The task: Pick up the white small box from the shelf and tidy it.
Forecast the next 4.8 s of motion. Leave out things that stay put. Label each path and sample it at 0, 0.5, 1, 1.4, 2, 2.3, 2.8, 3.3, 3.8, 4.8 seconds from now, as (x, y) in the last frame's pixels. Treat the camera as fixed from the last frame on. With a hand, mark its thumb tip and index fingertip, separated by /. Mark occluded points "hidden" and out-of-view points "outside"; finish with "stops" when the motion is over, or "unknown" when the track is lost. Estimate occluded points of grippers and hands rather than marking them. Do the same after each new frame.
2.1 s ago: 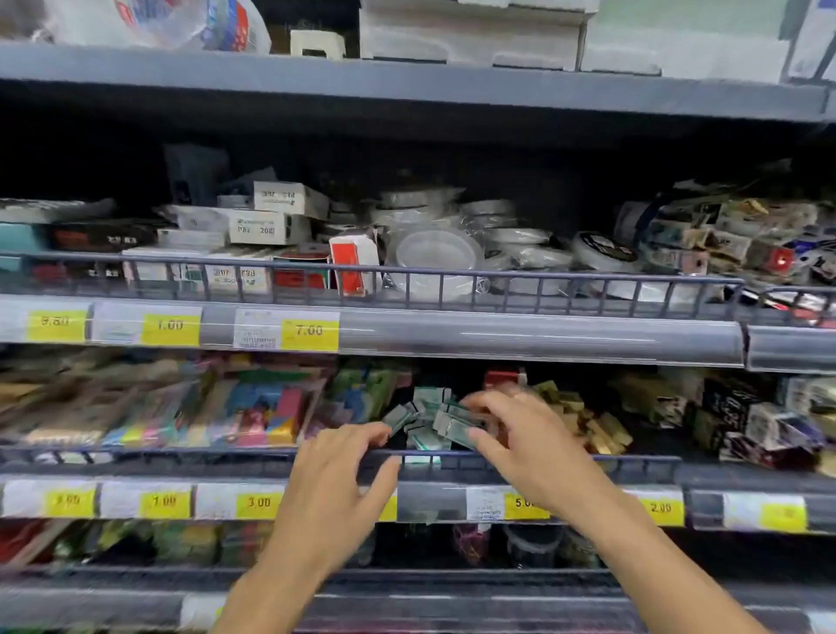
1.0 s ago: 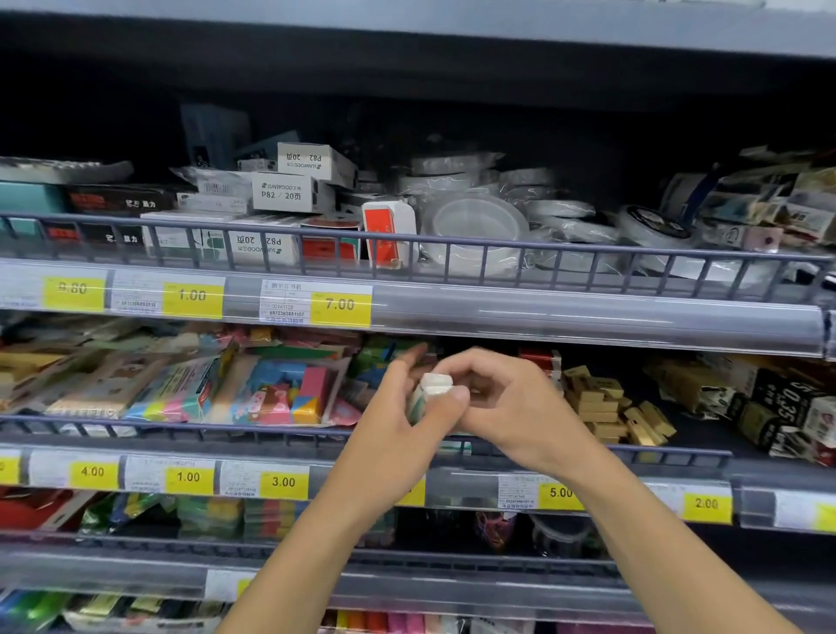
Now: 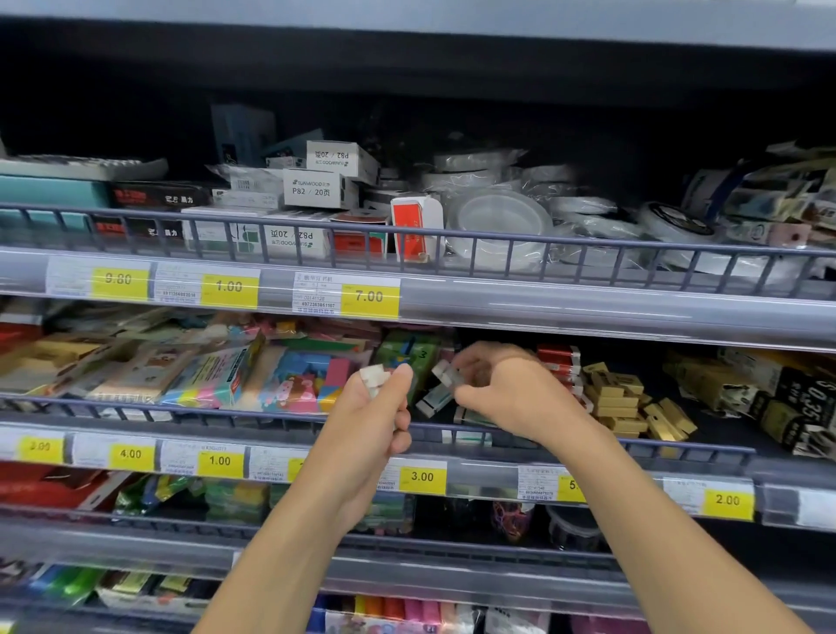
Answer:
small white and teal box: (374, 379) (389, 374) (353, 374) (353, 377) (370, 376) (358, 380) (366, 387) (368, 385) (384, 384) (367, 390)
small white and teal box: (448, 376) (403, 383) (367, 382) (367, 387) (385, 384) (375, 386) hidden hidden hidden hidden
small white and teal box: hidden hidden (437, 397) (438, 382) (401, 407) (390, 410) (394, 410) (395, 407) hidden hidden
small white and teal box: hidden hidden hidden hidden hidden hidden (465, 412) (467, 409) (408, 391) (387, 403)
left hand: (410, 365)/(404, 380) (422, 366)/(423, 366) (390, 375)/(383, 375) (385, 373)/(385, 367) (406, 374)/(405, 361) (397, 378)/(398, 373) (407, 379)/(409, 381) (408, 378)/(409, 380) (426, 362)/(439, 367) (415, 392)/(407, 387)
right hand: (451, 387)/(448, 370) (410, 410)/(403, 382) (443, 390)/(422, 375) (434, 389)/(422, 371) (416, 399)/(388, 386) (470, 377)/(459, 371) (469, 415)/(456, 407) (460, 413)/(452, 392) (417, 384)/(409, 366) (456, 421)/(455, 418)

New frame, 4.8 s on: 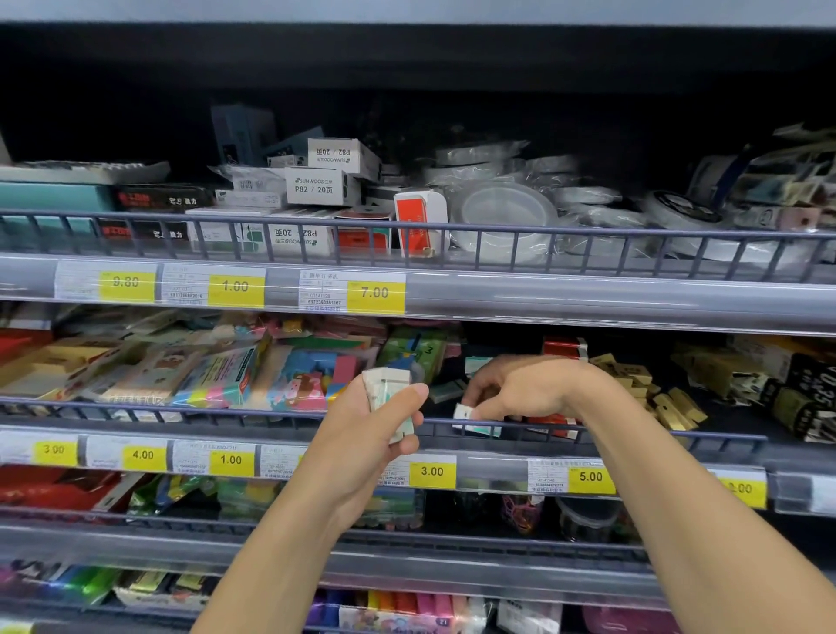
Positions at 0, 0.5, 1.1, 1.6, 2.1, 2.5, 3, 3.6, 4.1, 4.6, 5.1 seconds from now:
small white and teal box: (375, 386) (312, 500) outside outside hidden outside outside outside outside outside outside
small white and teal box: (396, 399) (333, 519) outside outside hidden outside outside outside outside outside outside
small white and teal box: (475, 420) (472, 503) outside outside outside outside outside outside outside outside outside
left hand: (423, 386)/(415, 382) (362, 506)/(359, 489) outside outside outside outside outside outside outside outside outside
right hand: (465, 415)/(463, 412) (474, 497)/(464, 484) outside outside outside outside outside outside outside outside outside

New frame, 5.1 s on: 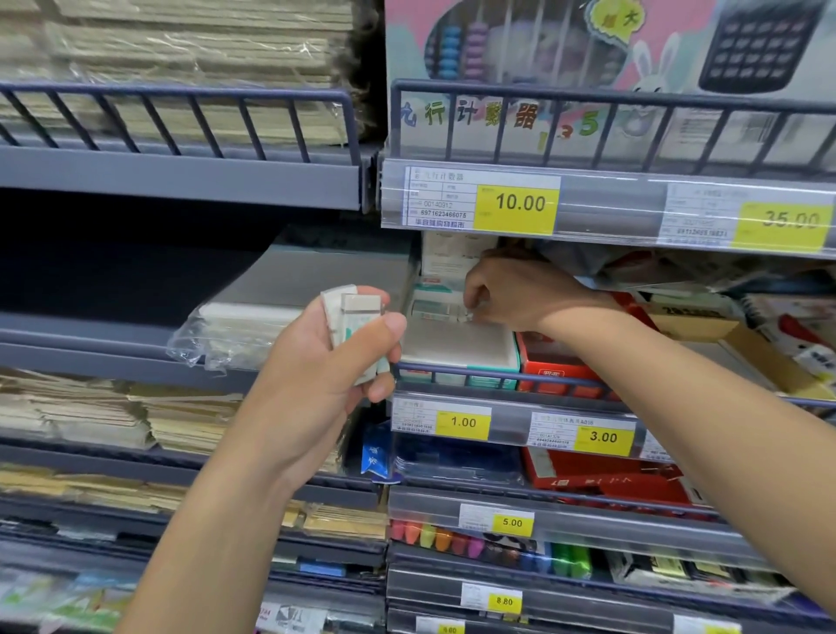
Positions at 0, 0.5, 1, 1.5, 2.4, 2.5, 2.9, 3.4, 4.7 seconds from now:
small white and teal box: (334, 307) (339, 312) (382, 350) (368, 359) (333, 343) (332, 342) (338, 340) (368, 339) (351, 329)
small white and teal box: hidden hidden hidden (395, 377) (362, 359) (360, 359) (365, 354) (399, 353) (480, 322)
small white and teal box: (362, 329) (370, 337) (406, 369) (443, 327) (446, 319) (442, 319) (428, 319) hidden (434, 321)
left hand: (405, 322)/(393, 300) (407, 327)/(400, 306) (452, 377)/(448, 359) (435, 375)/(422, 360) (387, 350)/(385, 338) (386, 349)/(386, 341) (394, 348)/(392, 345) (415, 340)/(427, 340) (392, 362)/(403, 339)
right hand: (480, 312)/(470, 312) (478, 311)/(468, 317) (432, 346)/(399, 328) (463, 309)/(450, 300) (441, 321)/(448, 307) (438, 322)/(448, 311) (438, 316)/(438, 322) (411, 353)/(394, 326) (484, 330)/(470, 313)

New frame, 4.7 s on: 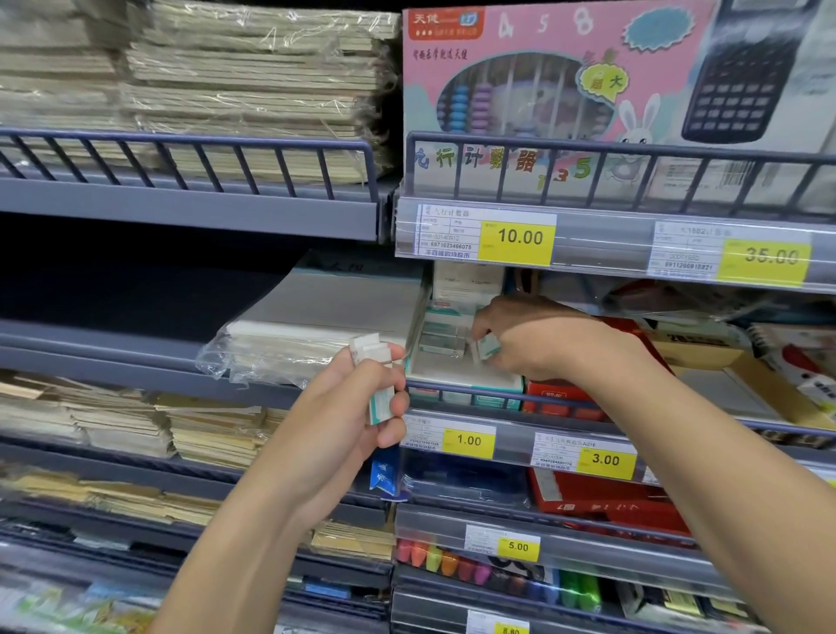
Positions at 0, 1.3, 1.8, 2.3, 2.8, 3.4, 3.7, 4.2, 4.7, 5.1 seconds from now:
small white and teal box: (364, 348) (380, 352) (371, 376) (368, 360) (362, 364) (372, 357) (379, 355) (367, 358) (357, 357) (358, 358)
small white and teal box: hidden hidden hidden hidden (377, 374) (417, 349) (437, 330) (491, 356) (484, 347) (490, 351)
small white and teal box: (379, 383) (414, 375) (436, 327) (437, 350) stops
left hand: (401, 380)/(412, 358) (409, 337)/(430, 367) (395, 349)/(408, 354) (387, 353)/(411, 357) (388, 352)/(398, 382) (404, 344)/(420, 350) (395, 343)/(418, 344) (387, 346)/(395, 358) (373, 344)/(384, 354) (377, 346)/(391, 353)
right hand: (490, 352)/(477, 336) (429, 359)/(421, 343) (453, 339)/(442, 320) (441, 352)/(443, 343) (441, 354)/(458, 360) (429, 328)/(417, 333) (441, 336)/(430, 321) (489, 339)/(484, 344) (484, 346)/(474, 331) (486, 362)/(486, 360)

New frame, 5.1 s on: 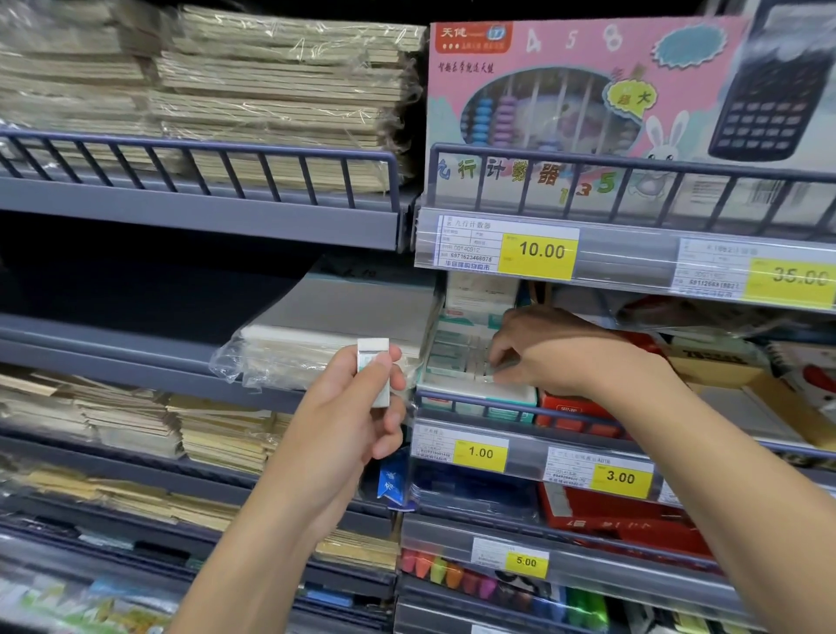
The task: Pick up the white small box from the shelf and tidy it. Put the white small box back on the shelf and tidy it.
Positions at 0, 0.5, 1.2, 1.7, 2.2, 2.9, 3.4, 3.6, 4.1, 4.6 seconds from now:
small white and teal box: (374, 367) (417, 375) (457, 369) (446, 376) hidden hidden hidden hidden hidden hidden
left hand: (393, 355)/(406, 363) (429, 378)/(430, 385) (437, 402)/(436, 383) (425, 402)/(437, 384) (405, 394)/(421, 369) outside outside outside outside outside
right hand: (499, 373)/(499, 371) (456, 337)/(443, 331) (465, 348)/(462, 353) (455, 377)/(451, 368) (446, 347)/(440, 331) outside outside outside unknown

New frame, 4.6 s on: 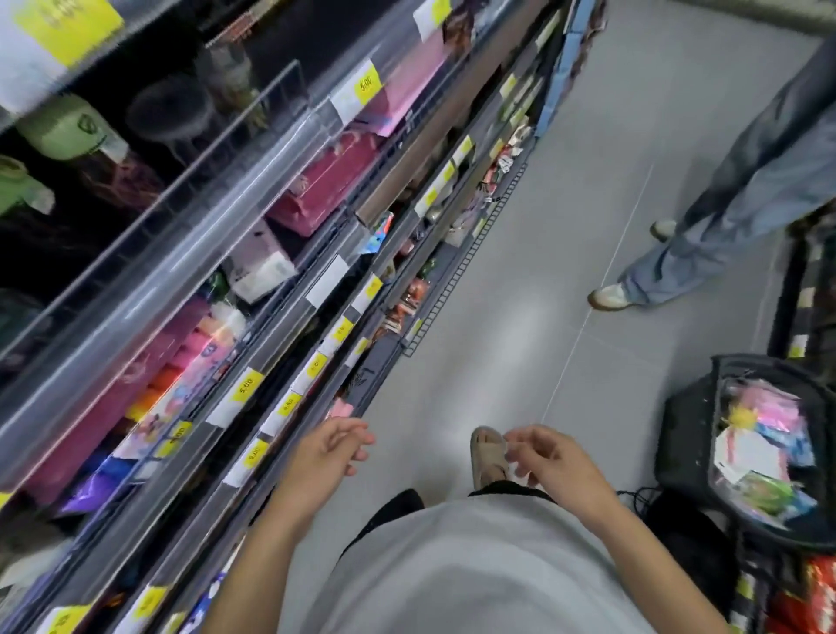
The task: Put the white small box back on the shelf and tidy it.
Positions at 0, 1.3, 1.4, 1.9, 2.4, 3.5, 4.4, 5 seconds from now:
left hand: (357, 435)/(366, 427) outside outside outside outside unknown
right hand: (517, 454)/(510, 459) outside outside outside unknown

